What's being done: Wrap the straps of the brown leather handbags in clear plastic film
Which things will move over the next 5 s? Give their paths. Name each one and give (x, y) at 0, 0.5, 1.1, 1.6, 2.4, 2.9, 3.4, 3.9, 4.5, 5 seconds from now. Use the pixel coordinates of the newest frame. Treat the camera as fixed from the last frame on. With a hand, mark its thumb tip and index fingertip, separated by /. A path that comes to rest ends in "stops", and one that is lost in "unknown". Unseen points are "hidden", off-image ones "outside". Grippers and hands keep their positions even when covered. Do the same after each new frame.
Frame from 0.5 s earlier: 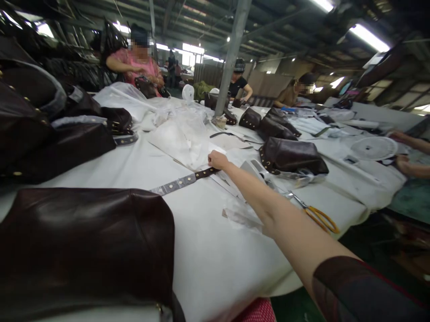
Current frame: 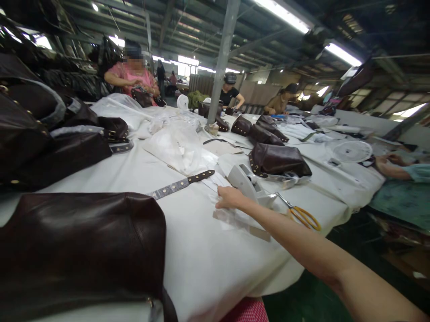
clear plastic sleeve: (218, 184) (173, 288) outside outside outside outside outside outside outside outside
right hand: (217, 206)/(219, 197) (205, 312)/(207, 320) outside outside outside unknown

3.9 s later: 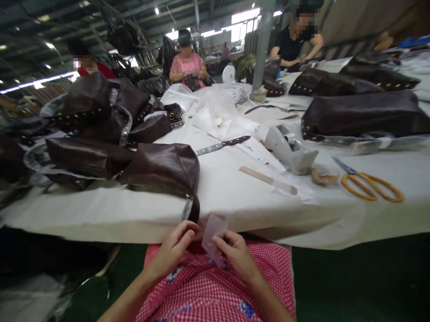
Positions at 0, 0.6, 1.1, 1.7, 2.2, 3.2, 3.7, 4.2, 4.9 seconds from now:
clear plastic sleeve: (214, 237) (166, 246) (153, 249) (154, 251) (162, 268) (174, 258) (184, 253) (190, 254) (194, 252)
left hand: (196, 231)/(200, 232) (164, 239)/(164, 245) (152, 241)/(152, 247) (153, 247)/(152, 252) (161, 264)/(160, 268) (176, 257)/(171, 262) (183, 253)/(183, 254) (188, 254)/(190, 254) (192, 253)/(198, 250)
right hand: (212, 238)/(210, 242) (192, 213)/(200, 206) (195, 211)/(201, 205) (181, 216)/(198, 204) unknown

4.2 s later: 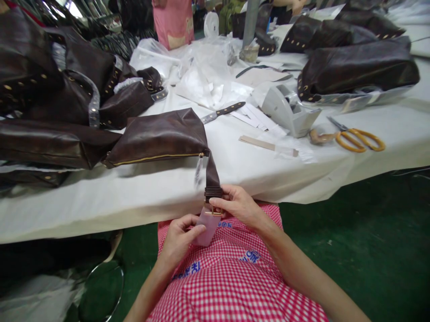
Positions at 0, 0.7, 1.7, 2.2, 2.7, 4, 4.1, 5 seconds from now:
clear plastic sleeve: (207, 228) (211, 226) (210, 228) (212, 224) (210, 220) (211, 215) stops
left hand: (205, 229)/(207, 228) (209, 227)/(213, 223) (212, 223)/(217, 217) (213, 218)/(218, 214) (211, 214)/(208, 196) (212, 204)/(199, 187) (212, 203)/(199, 187) (209, 200)/(203, 194)
right hand: (209, 201)/(207, 198) (209, 203)/(207, 201) (206, 208)/(208, 203) (210, 195)/(212, 202) (210, 195)/(213, 198) (213, 186)/(215, 199) (212, 187)/(216, 198) (211, 190)/(219, 198)

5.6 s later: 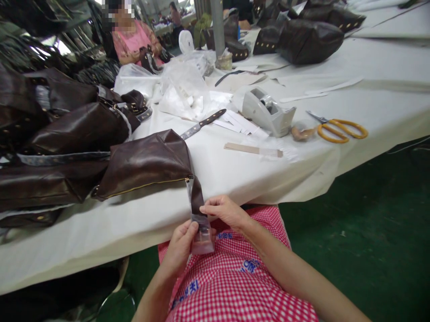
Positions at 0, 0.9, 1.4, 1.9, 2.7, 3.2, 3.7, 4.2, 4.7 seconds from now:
brown leather handbag with studded strap: (148, 164) (147, 163) (147, 163) (147, 163) (149, 164) (148, 165) (148, 164) (142, 164) (138, 171)
clear plastic sleeve: (203, 235) (202, 232) (202, 231) (204, 233) (211, 242) (206, 239) (209, 238) (229, 225) (227, 219)
left hand: (200, 221)/(206, 224) (200, 217)/(200, 213) (200, 215)/(201, 211) (203, 217)/(204, 213) (209, 221)/(209, 215) (204, 216)/(203, 219) (205, 213)/(206, 214) (213, 217)/(213, 218) (212, 211)/(209, 210)
right hand: (200, 209)/(205, 216) (203, 218)/(203, 216) (204, 214)/(203, 218) (207, 219)/(206, 222) (214, 217)/(215, 220) (210, 216)/(212, 221) (211, 211)/(214, 216) (219, 197)/(225, 199) (220, 194)/(223, 193)

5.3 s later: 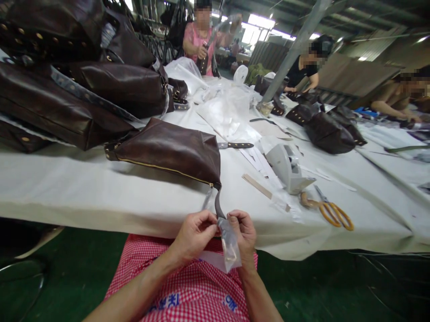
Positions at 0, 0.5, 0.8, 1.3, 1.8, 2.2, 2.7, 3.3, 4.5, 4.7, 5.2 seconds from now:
brown leather handbag with studded strap: (171, 152) (174, 150) (177, 148) (177, 148) (178, 148) (177, 149) (175, 149) (169, 149) (182, 150) (183, 141) (180, 138)
clear plastic sleeve: (229, 246) (220, 245) (216, 235) (218, 236) (208, 225) (202, 231) (206, 224) (212, 209) (224, 185) (222, 182) (224, 188)
left hand: (220, 228)/(220, 230) (213, 223)/(215, 228) (211, 214)/(218, 221) (215, 210)/(219, 215) (214, 227)/(214, 223) (211, 230)/(210, 227) (211, 239)/(211, 222) (219, 217)/(217, 219) unknown
right hand: (231, 217)/(230, 219) (226, 216)/(224, 218) (223, 208)/(219, 200) (223, 205)/(223, 212) (220, 201)/(221, 211) (218, 209)/(218, 211) (221, 198)/(220, 202) (220, 172)/(219, 177) (226, 166)/(222, 170) stops

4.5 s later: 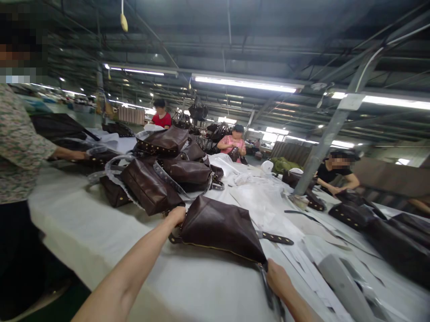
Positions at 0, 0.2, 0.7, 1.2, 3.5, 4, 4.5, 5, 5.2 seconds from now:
brown leather handbag with studded strap: (220, 230) (226, 223) (229, 224) (235, 245) (228, 233) (222, 241) (220, 239) (213, 238) (210, 237)
clear plastic sleeve: (271, 300) (267, 293) stops
right hand: (270, 267)/(265, 271) (269, 266)/(263, 270) (267, 263)/(262, 266) (246, 242)/(233, 249) unknown

